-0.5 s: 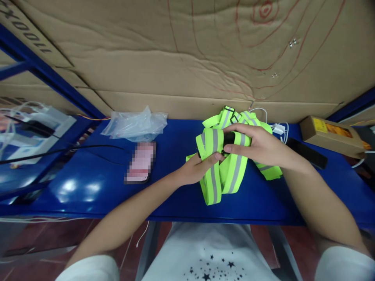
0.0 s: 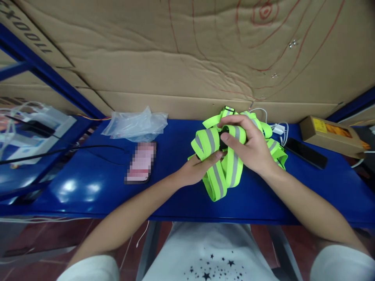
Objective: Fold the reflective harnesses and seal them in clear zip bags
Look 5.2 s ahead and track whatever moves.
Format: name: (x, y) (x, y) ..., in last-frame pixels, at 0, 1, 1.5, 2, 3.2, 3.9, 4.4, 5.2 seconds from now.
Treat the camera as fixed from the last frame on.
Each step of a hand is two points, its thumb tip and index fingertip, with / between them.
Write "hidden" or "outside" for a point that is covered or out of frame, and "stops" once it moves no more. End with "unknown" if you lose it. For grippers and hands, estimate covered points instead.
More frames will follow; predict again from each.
neon yellow reflective harness: (219, 158) (221, 170) (234, 160) (237, 159) (229, 174) (220, 178) (213, 183) (216, 176)
left hand: (224, 151)/(230, 151) (233, 181)/(241, 181) (217, 172)/(241, 162) unknown
right hand: (223, 134)/(221, 124) (243, 147)/(236, 163) (261, 157)/(253, 146) (282, 172)/(268, 154) (241, 154)/(236, 154) (231, 161)/(220, 164) (211, 161)/(214, 151) (218, 140)/(215, 143)

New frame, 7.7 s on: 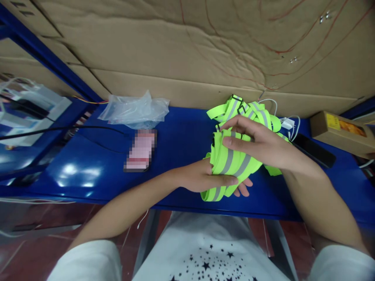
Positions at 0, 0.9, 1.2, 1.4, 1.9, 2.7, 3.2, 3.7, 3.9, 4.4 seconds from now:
neon yellow reflective harness: (229, 164) (225, 160) (228, 165) (227, 165) (217, 168) (228, 146) (233, 141) (246, 134) (245, 133) (225, 155)
left hand: (245, 181)/(253, 185) (232, 190)/(252, 174) (236, 189)/(249, 181) (237, 189)/(248, 180) (232, 175)/(233, 167) (233, 173)/(235, 161) (232, 170)/(233, 153) (230, 174)/(230, 165) (228, 169)/(230, 133) (240, 172)/(236, 156)
right hand: (223, 140)/(220, 133) (220, 135)/(225, 137) (225, 131)/(223, 140) (219, 132)/(218, 132) (210, 157)/(207, 135) (225, 124)/(230, 110) (232, 123)/(234, 113) (252, 114)/(256, 94) (247, 119)/(248, 96) (222, 145)/(209, 131)

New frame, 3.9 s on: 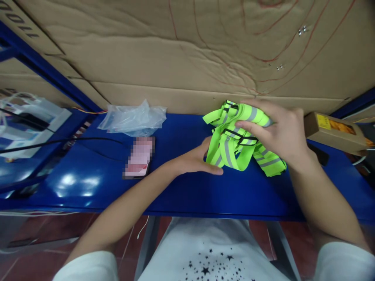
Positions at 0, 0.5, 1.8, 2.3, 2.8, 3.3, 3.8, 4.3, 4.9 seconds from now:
neon yellow reflective harness: (237, 137) (219, 158) (225, 157) (223, 155) (215, 152) (222, 146) (225, 136) (217, 138) (224, 140)
left hand: (224, 171)/(225, 137) (234, 174)/(231, 159) (234, 181)/(237, 184) (233, 175)/(233, 178) (229, 169)/(233, 168) (229, 163)/(220, 148) (217, 145)/(214, 133) (213, 141)/(204, 127) (217, 148)/(210, 120)
right hand: (237, 123)/(237, 102) (216, 149)/(203, 137) (216, 138)/(213, 141) (218, 133)/(218, 137) (207, 153)/(207, 134) (214, 145)/(220, 143) (216, 129)/(227, 121) (218, 127)/(220, 119) (213, 137)/(210, 129)

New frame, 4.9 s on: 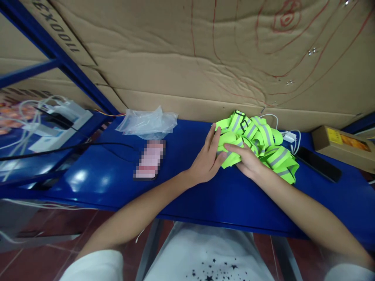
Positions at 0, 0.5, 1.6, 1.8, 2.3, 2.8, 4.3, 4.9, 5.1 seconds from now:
neon yellow reflective harness: (233, 148) (259, 164) (261, 159) (262, 158) (259, 162) (251, 171) (237, 163) (241, 160) (242, 161)
clear zip bag: hidden (153, 122) (212, 153) (209, 154) (206, 166) (212, 166) (208, 168) stops
left hand: (226, 155)/(221, 128) (147, 116)/(136, 113) (227, 176)/(238, 167) (233, 210)/(252, 186) (220, 203)/(232, 160) (243, 198)/(233, 149) (241, 191)/(226, 146) stops
right hand: (222, 144)/(219, 136) (253, 164)/(257, 153) unknown

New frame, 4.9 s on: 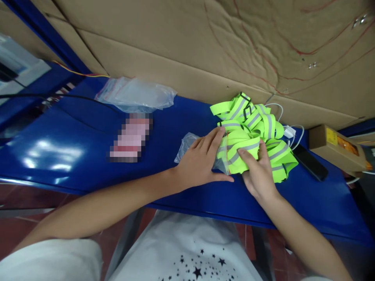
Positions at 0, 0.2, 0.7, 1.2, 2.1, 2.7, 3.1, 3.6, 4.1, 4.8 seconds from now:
neon yellow reflective harness: (240, 152) (240, 153) (241, 152) (239, 155) (234, 165) (227, 176) (232, 167) (229, 173) (233, 192) (239, 212)
clear zip bag: (202, 154) (202, 155) (200, 152) (202, 152) (204, 160) (205, 162) (201, 160) (204, 174) (209, 194) (205, 216)
left hand: (235, 187)/(224, 130) (235, 186)/(226, 132) (233, 182)/(224, 134) (233, 188)/(228, 136) (232, 181)/(230, 141) (214, 187)/(232, 152) (224, 194)/(234, 146) unknown
right hand: (239, 148)/(249, 135) (242, 146)/(249, 132) (237, 153)/(250, 136) (233, 159)/(249, 140) (229, 173)/(235, 152) (227, 184)/(218, 188) (228, 174)/(229, 153) (228, 180)/(230, 151) (238, 185)/(226, 172) (234, 192)/(230, 190)

